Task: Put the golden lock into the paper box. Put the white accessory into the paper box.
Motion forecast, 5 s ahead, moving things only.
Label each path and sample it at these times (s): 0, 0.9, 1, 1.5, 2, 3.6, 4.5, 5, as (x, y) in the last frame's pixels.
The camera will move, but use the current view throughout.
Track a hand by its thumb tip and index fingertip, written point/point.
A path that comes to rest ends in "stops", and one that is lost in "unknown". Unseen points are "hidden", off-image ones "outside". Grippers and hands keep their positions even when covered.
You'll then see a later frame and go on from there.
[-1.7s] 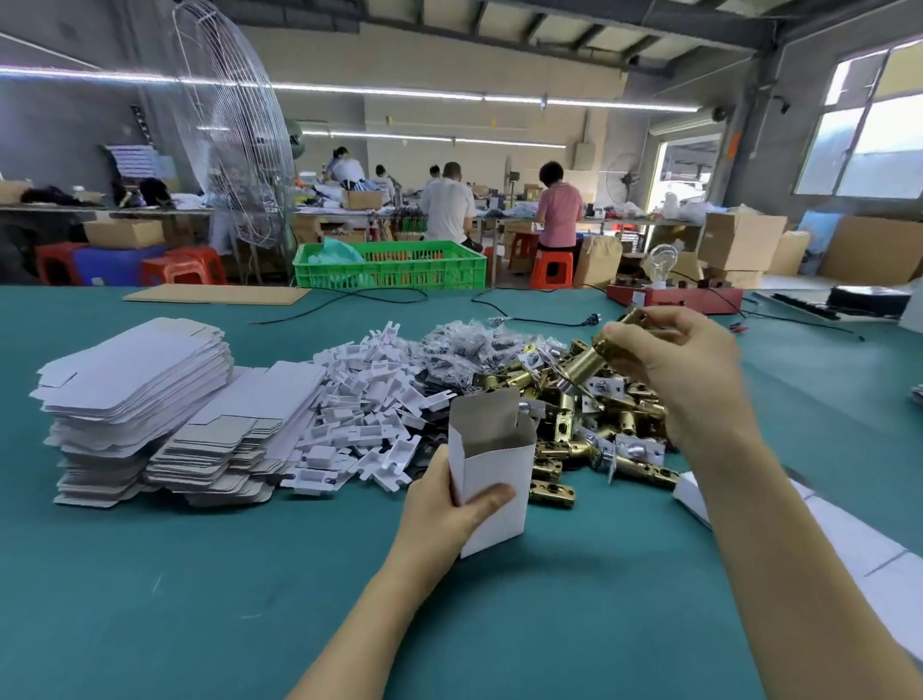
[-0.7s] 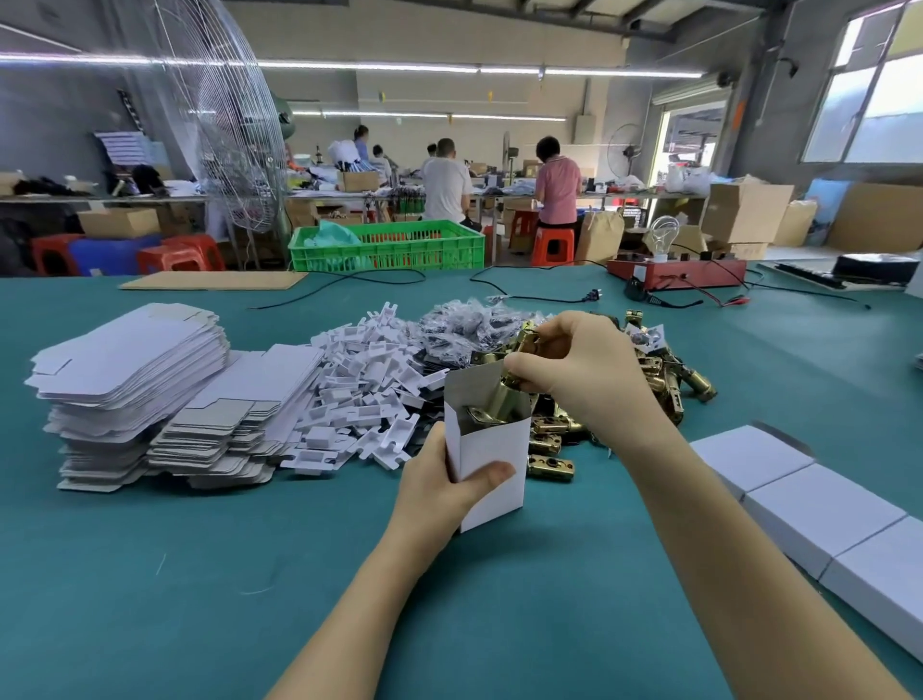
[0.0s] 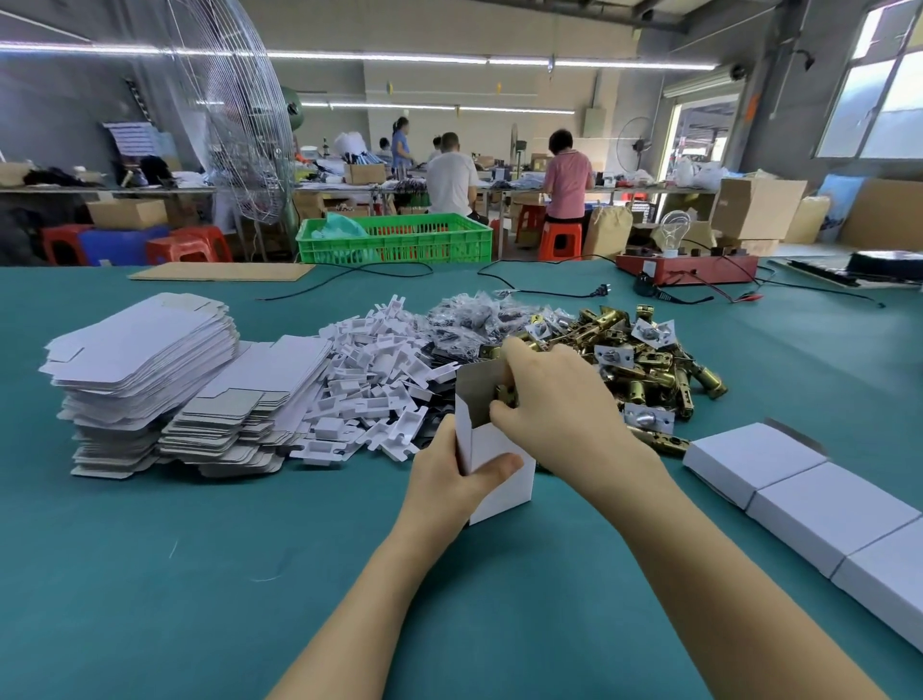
left hand: (520, 456)/(493, 430) (521, 461)/(499, 422) (524, 464)/(502, 422) (527, 469)/(508, 420) (524, 466)/(503, 420) (527, 474)/(502, 431) (531, 474)/(509, 426) (529, 470)/(505, 424)
right hand: (501, 387)/(520, 374) (586, 433)/(592, 420) (576, 438)/(578, 426) (454, 393)/(443, 393) (433, 427)/(415, 409) (514, 405)/(491, 410) (509, 407)/(504, 418) unknown

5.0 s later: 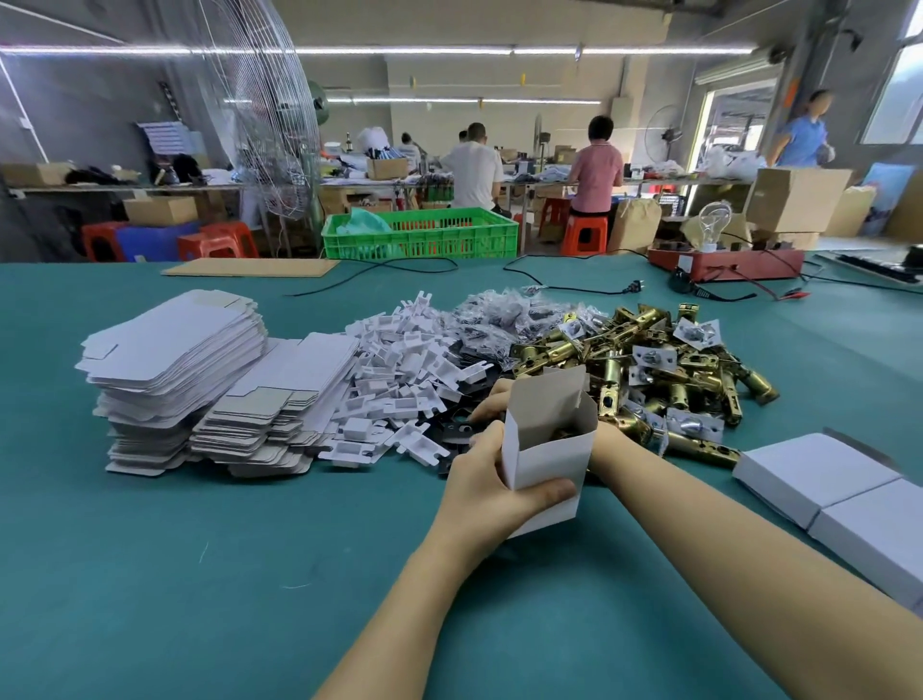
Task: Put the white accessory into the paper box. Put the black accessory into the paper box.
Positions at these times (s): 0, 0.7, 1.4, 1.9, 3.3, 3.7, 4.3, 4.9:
black strike plate: hidden hidden (629, 353) (542, 400) hidden hidden hidden hidden
left hand: (572, 483)/(542, 431) (572, 485)/(542, 431) (569, 481)/(550, 429) (566, 480)/(545, 430) (571, 497)/(554, 436) (560, 490)/(548, 432) (550, 500)/(545, 438) (558, 504)/(560, 434)

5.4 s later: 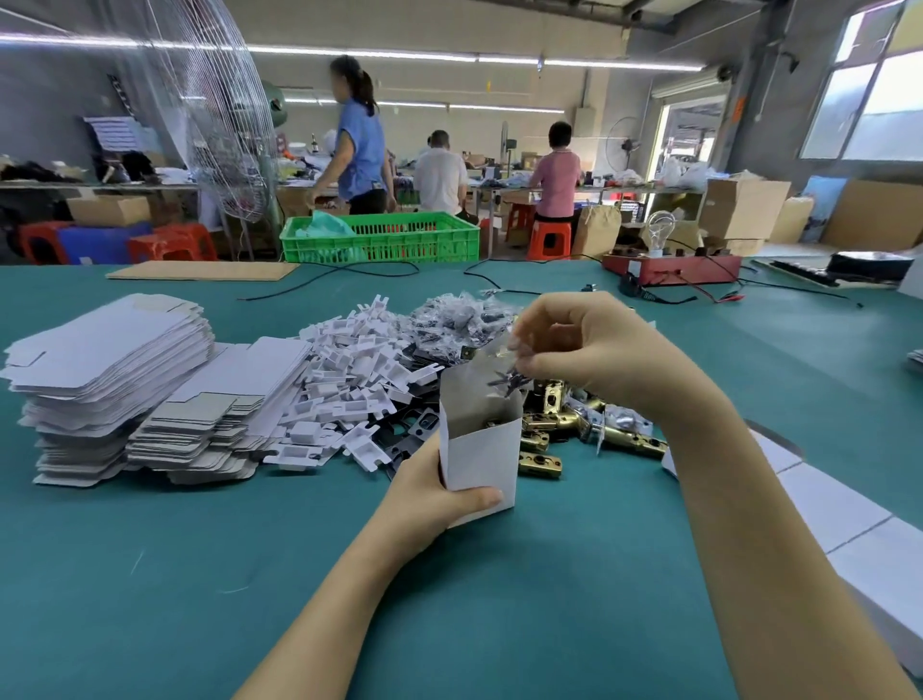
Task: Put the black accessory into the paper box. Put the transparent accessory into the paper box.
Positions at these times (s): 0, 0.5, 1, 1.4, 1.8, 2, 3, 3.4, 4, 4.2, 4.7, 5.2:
white paper box: (482, 446) (480, 453) (481, 449) (480, 445) (480, 451) (482, 452) (483, 460) (485, 467) (487, 473) stops
small transparent bag of screws: (498, 368) (469, 408) hidden hidden hidden hidden hidden hidden hidden hidden hidden hidden
left hand: (498, 498)/(492, 440) (499, 494)/(491, 437) (501, 493)/(495, 439) (503, 485)/(494, 436) (452, 426)/(450, 416) (437, 415)/(486, 423) (456, 403)/(470, 412) (464, 418)/(480, 425) (458, 422)/(470, 402) (459, 426)/(469, 405) (462, 439)/(478, 427) (478, 423)/(483, 414)
right hand: (521, 371)/(512, 352) (480, 399)/(465, 393) (511, 337)/(508, 352) (524, 382)/(503, 382) (512, 403)/(473, 417) (516, 401)/(473, 414) (514, 406)/(477, 420) (505, 426)/(487, 415) (509, 419)/(525, 399) (505, 408)/(527, 403) (514, 408)/(497, 417) (527, 421)/(485, 418)

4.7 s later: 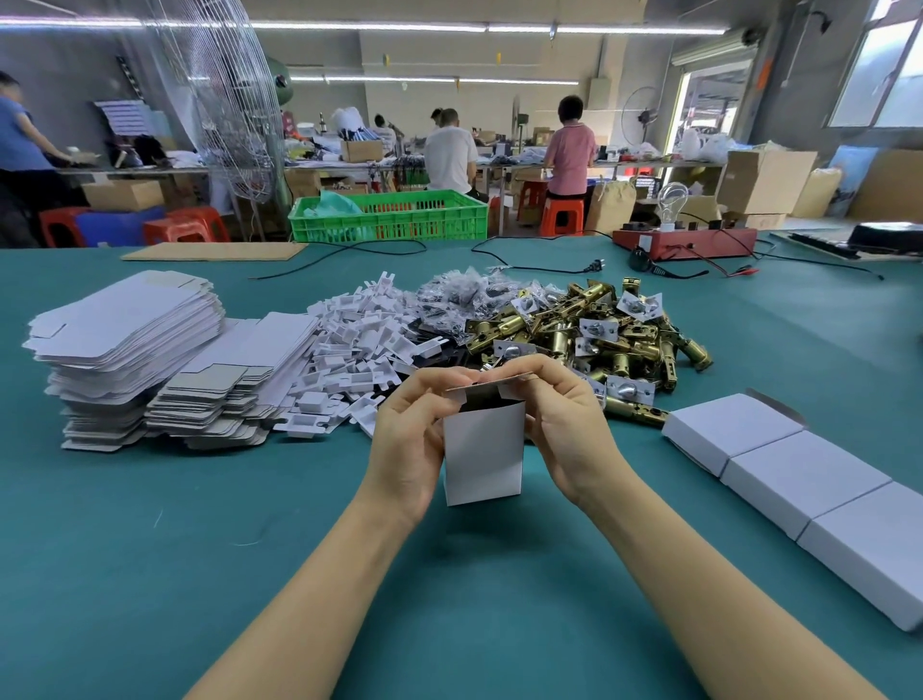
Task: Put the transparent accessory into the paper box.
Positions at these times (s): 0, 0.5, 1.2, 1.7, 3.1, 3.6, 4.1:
left hand: (459, 404)/(473, 391) (473, 387)/(479, 380) (457, 382)/(470, 375) (459, 389)/(467, 384) (458, 391)/(473, 383) (457, 391)/(469, 388) (467, 401)/(467, 396)
right hand: (511, 375)/(493, 382) (523, 386)/(482, 383) (497, 384)/(477, 376) (498, 389)/(480, 380) (506, 392)/(495, 373) (496, 403)/(493, 381) (488, 411)/(492, 388)

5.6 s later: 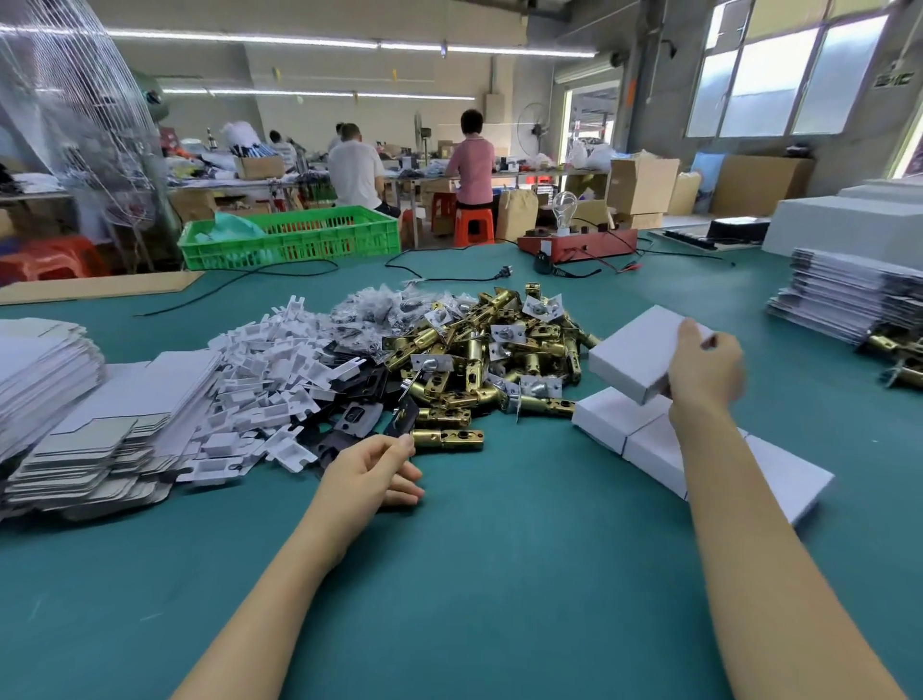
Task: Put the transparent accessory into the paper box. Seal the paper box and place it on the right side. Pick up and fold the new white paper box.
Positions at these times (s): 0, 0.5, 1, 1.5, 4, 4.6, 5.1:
white paper box: (645, 354) (633, 380) (618, 386) (611, 384) (627, 392) stops
white paper box blank: (141, 390) (141, 390) (141, 390) (141, 390) (243, 336) (354, 426) (397, 381)
left hand: (408, 434)/(418, 459) (409, 438)/(419, 460) (409, 439)/(418, 458) (411, 440)/(419, 462) (366, 425)/(388, 426) (341, 409)/(366, 409) (383, 418)/(380, 399)
right hand: (692, 321)/(689, 347) (665, 357)/(686, 366) (582, 366)/(631, 333) (573, 393)/(611, 360) (327, 324)/(325, 341) (414, 447)/(407, 446) (449, 389)/(462, 355)

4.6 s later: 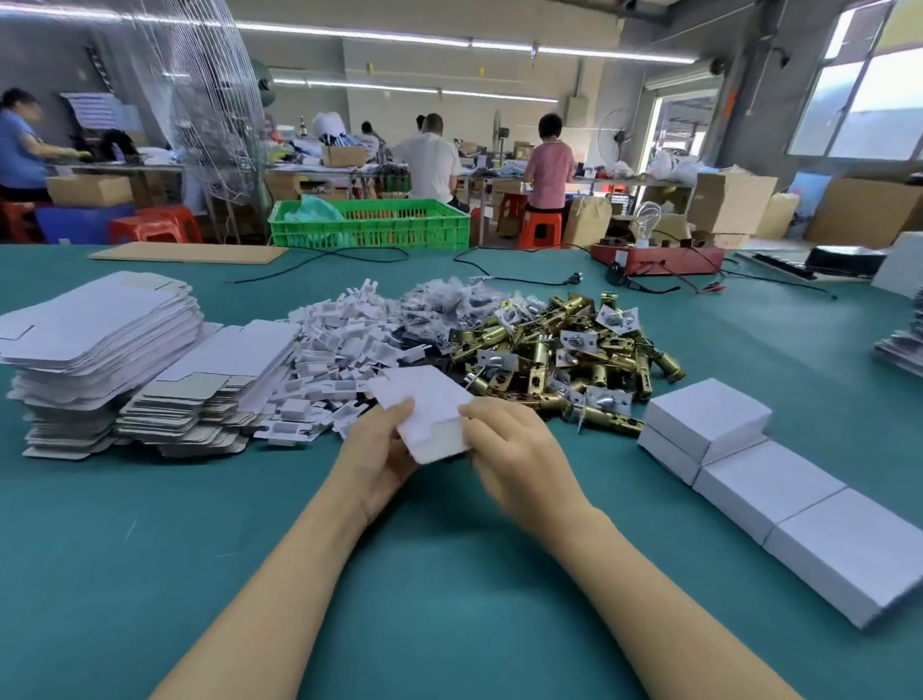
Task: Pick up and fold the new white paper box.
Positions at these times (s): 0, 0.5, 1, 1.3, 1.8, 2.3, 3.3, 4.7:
white paper box blank: (425, 410) (476, 372) (519, 383) (495, 384) (498, 384) (495, 389) (491, 388) (488, 408)
left hand: (410, 393)/(431, 397) (450, 407)/(451, 388) (521, 443)/(490, 381) (479, 425)/(459, 394) (454, 419)/(459, 398) (454, 419)/(458, 378) (468, 410)/(439, 389) (479, 401)/(481, 385)
right hand: (477, 441)/(471, 438) (520, 387)/(537, 356) (523, 363)/(497, 371) (503, 375)/(518, 355) (492, 394)/(524, 358) (492, 393)/(502, 377) (443, 415)/(482, 418) (509, 385)/(500, 360)

